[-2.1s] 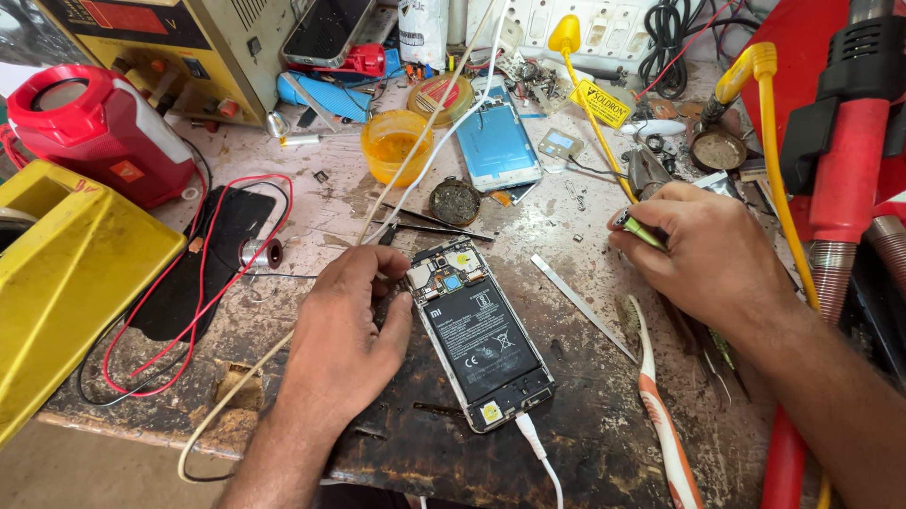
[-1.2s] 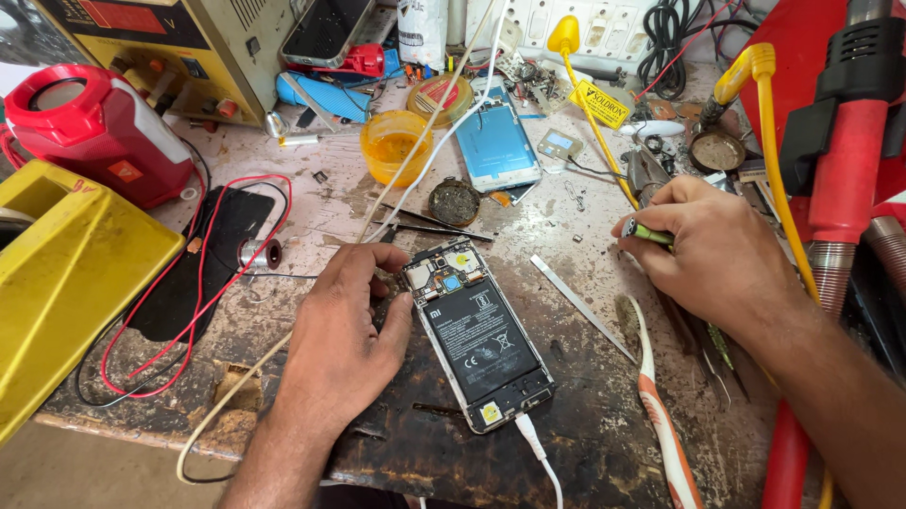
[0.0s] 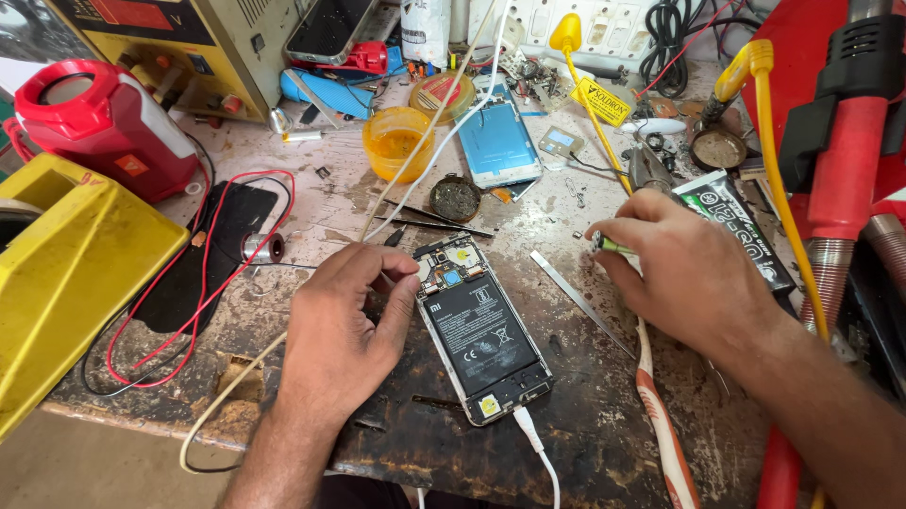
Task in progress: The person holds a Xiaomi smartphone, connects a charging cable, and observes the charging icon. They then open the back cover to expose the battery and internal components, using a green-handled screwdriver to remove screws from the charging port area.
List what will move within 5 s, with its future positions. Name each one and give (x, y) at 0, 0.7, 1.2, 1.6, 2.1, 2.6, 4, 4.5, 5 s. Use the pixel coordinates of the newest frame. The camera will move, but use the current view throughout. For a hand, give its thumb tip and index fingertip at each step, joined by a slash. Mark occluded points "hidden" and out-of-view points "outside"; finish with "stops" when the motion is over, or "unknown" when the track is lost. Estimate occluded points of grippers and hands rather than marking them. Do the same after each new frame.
opened Xiaomi smartphone: (477, 331) (477, 331) (477, 331) (477, 331) (477, 331) (477, 331) (477, 331) (470, 324) (474, 308)
green-handled precision screwdriver: (614, 246) (559, 289) (581, 329) (574, 262) (561, 342) (543, 368) (477, 416) (491, 404) (505, 391)
left hand: (412, 283)/(406, 268) (469, 435)/(495, 372) (528, 332)/(531, 321) (507, 353)/(505, 343) (516, 430)/(516, 415) (492, 422)/(486, 407) (448, 425)/(455, 383) (476, 429)/(467, 351) (483, 416)/(475, 339)
right hand: (609, 264)/(600, 238) (554, 300)/(548, 270) (558, 326)/(542, 309) (567, 301)/(536, 238) (554, 355)/(572, 247) (524, 397)/(533, 324) (472, 441)/(475, 391) (484, 465)/(459, 387) (511, 433)/(470, 328)

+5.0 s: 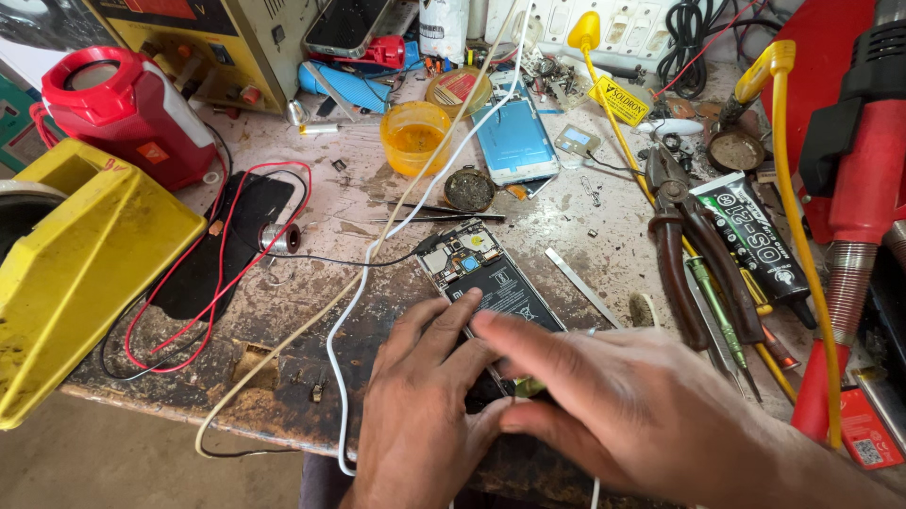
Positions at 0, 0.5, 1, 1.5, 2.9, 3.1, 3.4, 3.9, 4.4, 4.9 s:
opened Xiaomi smartphone: (497, 301) (523, 313) (523, 313) (523, 313) (523, 313) (523, 313) (509, 314) (499, 315) (494, 315) (498, 307)
green-handled precision screwdriver: (527, 385) (581, 313) (631, 247) (630, 230) (597, 295) (577, 323) (548, 339) (549, 330) (528, 360) (522, 375)
left hand: (499, 411)/(493, 334) (453, 345)/(476, 314) (512, 231)/(510, 223) (546, 269)/(537, 267) (508, 350)/(513, 326) (494, 372)/(498, 353) (477, 398)/(491, 365) (475, 396)/(497, 365) (480, 397)/(497, 367) (520, 419)/(489, 323)
right hand: (531, 428)/(493, 321) (516, 435)/(479, 353) (616, 247)/(625, 177) (621, 220)/(644, 173) (568, 312)/(589, 233) (549, 352)/(564, 256) (526, 375)/(534, 287) (528, 369)/(536, 274) (520, 390)/(510, 311) (516, 404)/(498, 325)

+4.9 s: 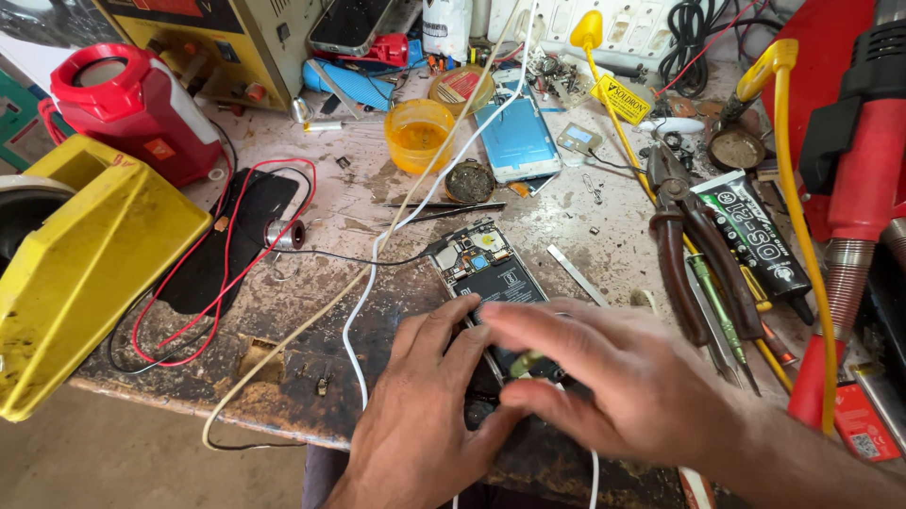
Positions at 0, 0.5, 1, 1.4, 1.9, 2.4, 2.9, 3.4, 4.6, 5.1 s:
opened Xiaomi smartphone: (500, 297) (498, 298) (506, 301) (516, 305) (441, 311) (430, 309) (430, 309) (438, 309) (436, 305) (434, 313)
green-handled precision screwdriver: (524, 363) (524, 366) (589, 279) (625, 231) (576, 252) (644, 262) (641, 222) (602, 224) (561, 267) (566, 255)
left hand: (521, 409)/(490, 314) (524, 412)/(494, 317) (515, 413)/(493, 321) (534, 415)/(557, 303) (539, 402)/(490, 265) (559, 285)/(564, 270) (558, 301)/(555, 285) (522, 295)/(528, 274) (508, 301)/(521, 250) (500, 290)/(499, 226)
right hand: (517, 393)/(500, 314) (522, 388)/(497, 310) (527, 405)/(491, 343) (584, 245)/(583, 211) (548, 258)/(559, 247) (576, 282)/(577, 265) (635, 224)/(695, 128) (595, 247)/(629, 163) (552, 288)/(545, 230) (534, 279)/(532, 195)

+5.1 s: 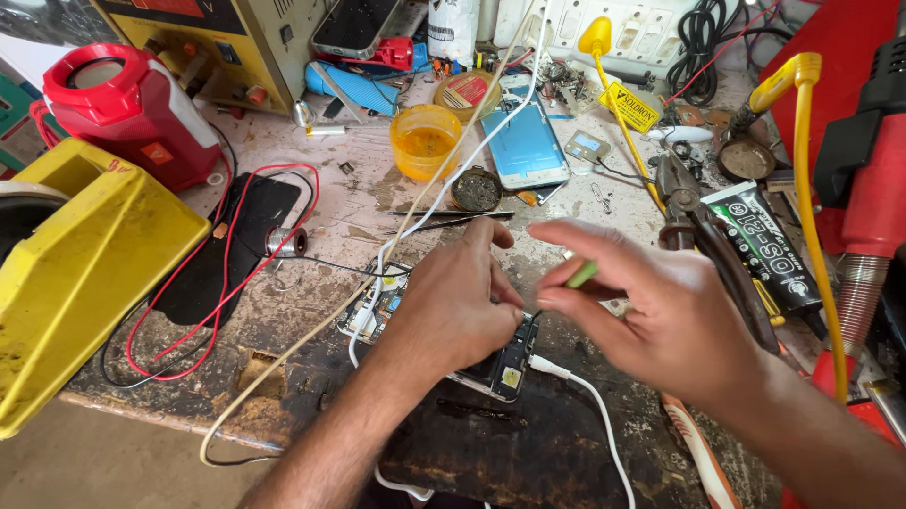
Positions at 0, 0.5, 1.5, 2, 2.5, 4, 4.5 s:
green-handled precision screwdriver: (576, 279) (580, 265) (700, 241) (672, 235) (683, 229) (612, 271) (632, 286)
left hand: (506, 309)/(505, 243) (514, 293)/(508, 252) (532, 280)/(531, 246) (534, 255)/(516, 250) (529, 261)/(513, 254) (552, 297)/(559, 274) (522, 345)/(517, 325)
right hand: (543, 302)/(543, 218) (554, 296)/(545, 207) (670, 269)/(686, 250) (651, 250)/(664, 236) (662, 247)/(672, 233) (595, 283)/(578, 290) (600, 308)/(655, 216)

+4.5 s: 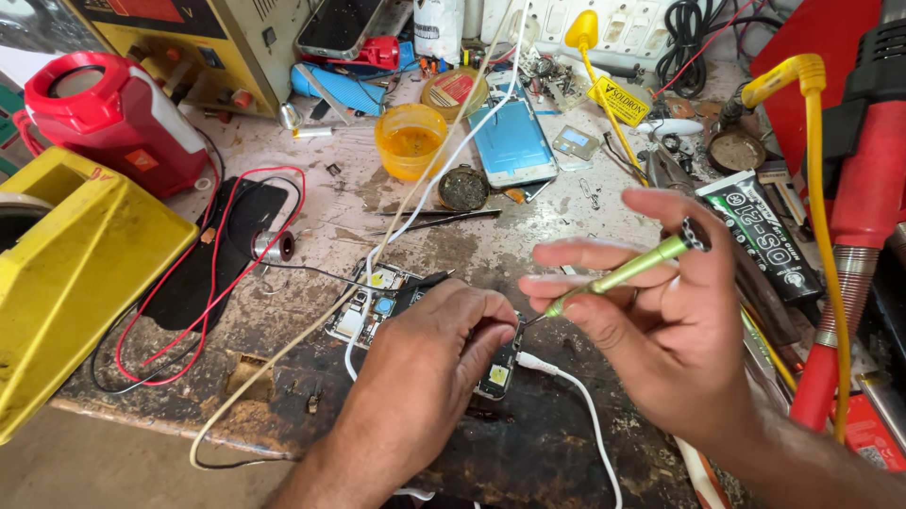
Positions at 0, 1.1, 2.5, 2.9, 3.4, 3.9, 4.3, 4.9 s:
opened Xiaomi smartphone: (422, 325) (421, 330) (406, 337) stops
green-handled precision screwdriver: (616, 276) (551, 300) (520, 315) (518, 304) (512, 314) (510, 320) (521, 310) (585, 253)
left hand: (508, 339)/(503, 319) (469, 356)/(484, 324) (439, 347)/(415, 279) (446, 353)/(430, 281) (446, 351)/(430, 282) (445, 355)/(437, 291) (447, 352)/(441, 299) (445, 353)/(442, 302)
right hand: (584, 300)/(636, 205) (541, 330)/(559, 247) (518, 344)/(494, 249) (505, 339)/(475, 247) (507, 339)/(473, 267) (497, 344)/(464, 277) (494, 344)/(471, 260) (554, 289)/(540, 225)

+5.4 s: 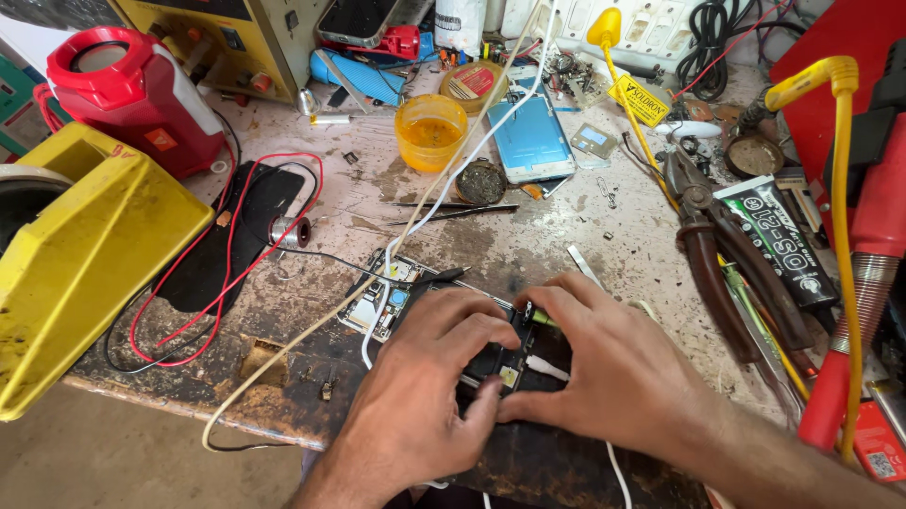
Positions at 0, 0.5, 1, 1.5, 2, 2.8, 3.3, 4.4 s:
opened Xiaomi smartphone: (439, 320) (440, 321) (439, 323) (442, 338) (572, 292) (607, 296) (616, 301) (619, 306)
green-handled precision screwdriver: (544, 318) (584, 289) (580, 298) (621, 262) (675, 258) (690, 284) (701, 286) (693, 286)
white charging cable: (563, 375) (563, 375) (563, 375) (590, 376) (665, 346) (642, 344) (652, 351) (657, 362)
left hand: (489, 380)/(502, 329) (523, 426)/(514, 382) (517, 421)/(520, 373) (518, 417)/(538, 278) (580, 307)/(588, 272) (609, 308)/(597, 281) (613, 301)/(600, 286) (610, 312)/(595, 290)
right hand: (507, 402)/(521, 292) (584, 305)/(588, 218) (576, 314)/(577, 236) (621, 265)/(646, 185) (623, 290)/(643, 226) (614, 303)/(636, 267) (624, 305)/(646, 273) (618, 310)/(640, 278)

